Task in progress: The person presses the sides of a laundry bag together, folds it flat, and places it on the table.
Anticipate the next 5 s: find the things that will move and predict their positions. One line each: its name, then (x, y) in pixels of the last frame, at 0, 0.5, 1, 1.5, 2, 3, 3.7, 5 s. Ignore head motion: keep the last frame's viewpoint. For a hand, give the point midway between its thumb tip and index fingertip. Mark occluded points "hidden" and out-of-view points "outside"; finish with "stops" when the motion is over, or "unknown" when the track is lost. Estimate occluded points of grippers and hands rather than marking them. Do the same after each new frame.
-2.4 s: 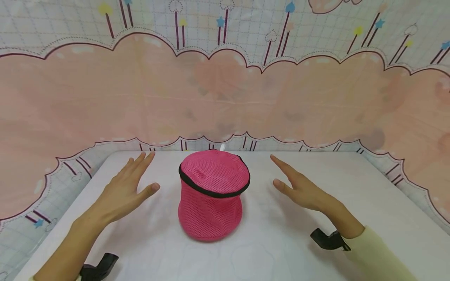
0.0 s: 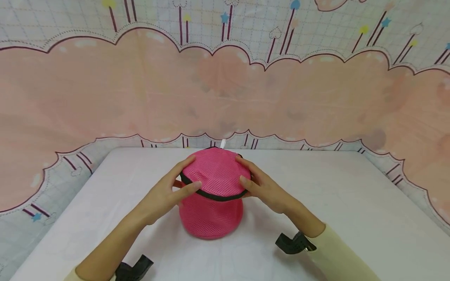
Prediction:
left hand: (194, 171) (195, 173) (198, 175) (199, 178) (200, 181) (200, 184) (201, 186) (200, 191)
right hand: (232, 169) (230, 169) (229, 169) (228, 171) (227, 174) (222, 181) (222, 182) (219, 188)

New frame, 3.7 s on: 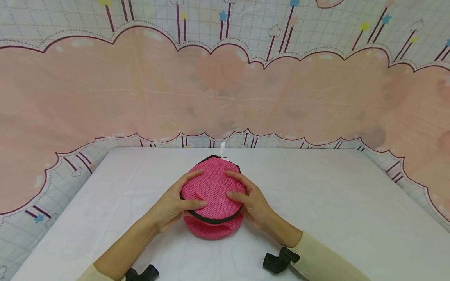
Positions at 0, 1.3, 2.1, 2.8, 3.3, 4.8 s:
right hand: (222, 182) (219, 187) (219, 187) (219, 187) (219, 187) (236, 180)

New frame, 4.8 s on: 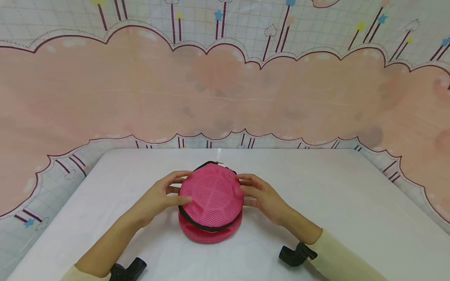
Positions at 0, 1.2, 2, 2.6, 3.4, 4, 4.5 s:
left hand: (188, 185) (204, 202) stops

